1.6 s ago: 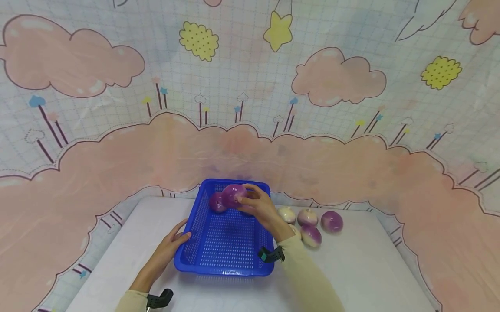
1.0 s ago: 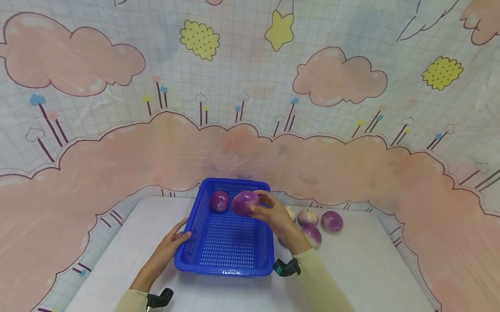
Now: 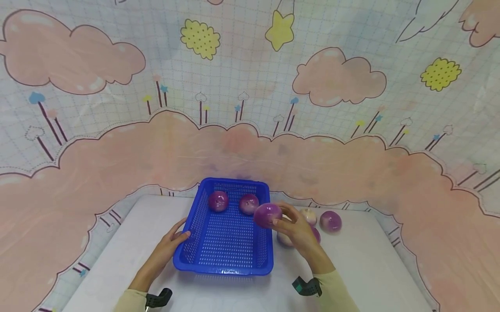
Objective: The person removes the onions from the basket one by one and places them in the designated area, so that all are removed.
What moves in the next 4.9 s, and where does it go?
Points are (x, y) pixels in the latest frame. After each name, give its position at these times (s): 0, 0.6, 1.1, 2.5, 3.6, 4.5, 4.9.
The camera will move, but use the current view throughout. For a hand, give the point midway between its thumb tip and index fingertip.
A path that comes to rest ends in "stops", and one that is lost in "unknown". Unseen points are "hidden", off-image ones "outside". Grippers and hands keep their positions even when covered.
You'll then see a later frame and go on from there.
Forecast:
purple onion: (268, 215) (283, 220) (294, 225) (331, 232) (334, 239) stops
right hand: (269, 212) (284, 218) (295, 222) (331, 229) (334, 236) (342, 235) (346, 227)

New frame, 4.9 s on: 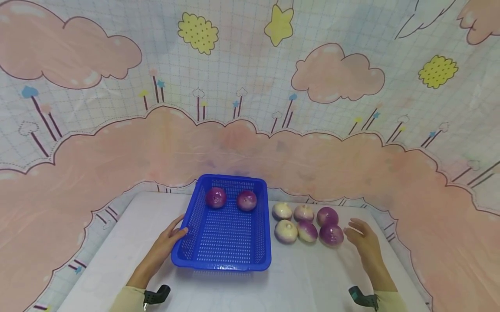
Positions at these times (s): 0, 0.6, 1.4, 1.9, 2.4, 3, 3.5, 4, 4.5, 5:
right hand: (343, 223) (324, 211) (281, 200) (259, 199) (242, 196) (225, 186) (221, 186) (217, 190) (217, 195) (215, 197)

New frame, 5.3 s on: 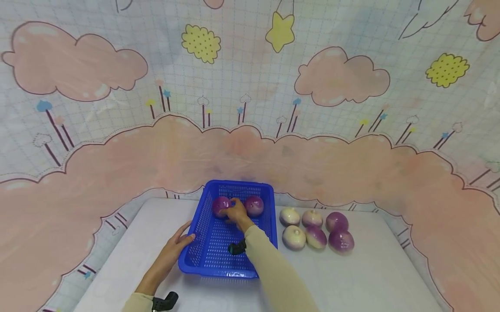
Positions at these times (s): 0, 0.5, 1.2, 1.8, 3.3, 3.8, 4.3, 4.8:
purple and white onion: (222, 206) (220, 211) (222, 209) (223, 207) (255, 219) (271, 224) (290, 233) (297, 247)
right hand: (221, 206) (219, 209) (220, 206) (223, 204) (256, 217) (273, 223) (290, 232) (297, 248)

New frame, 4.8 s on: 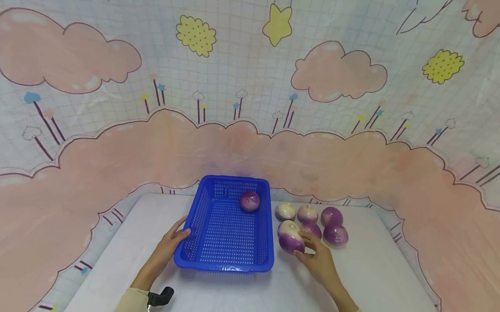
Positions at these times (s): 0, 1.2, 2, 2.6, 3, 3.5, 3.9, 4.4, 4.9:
purple and white onion: (291, 242) (292, 257) stops
right hand: (292, 243) (290, 256) (289, 252) (289, 250) (293, 237) (285, 224) (277, 217) (264, 207) (251, 197)

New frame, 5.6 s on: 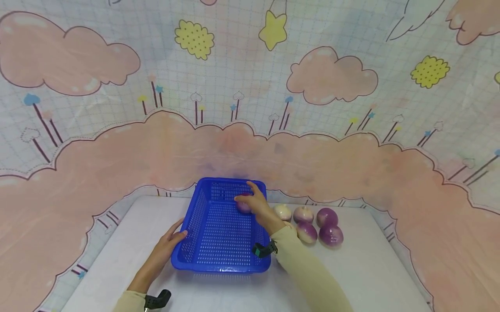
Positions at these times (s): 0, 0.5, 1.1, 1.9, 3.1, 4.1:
purple and white onion: (245, 204) (245, 204) (244, 202) (236, 211) stops
right hand: (236, 190) (233, 191) (236, 195) (228, 208) stops

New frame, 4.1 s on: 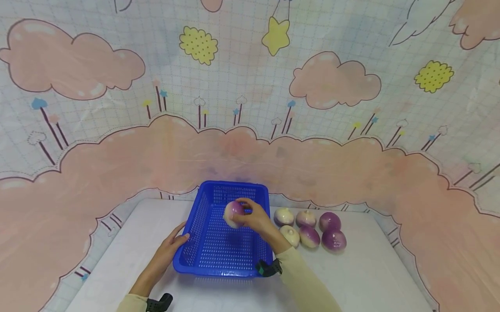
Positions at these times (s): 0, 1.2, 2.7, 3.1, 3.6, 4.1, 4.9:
purple and white onion: (235, 214) (253, 220) (296, 240) (308, 247) (317, 257) (319, 261) (314, 260)
right hand: (228, 209) (249, 216) (295, 239) (306, 246) (315, 254) (319, 260) (315, 259)

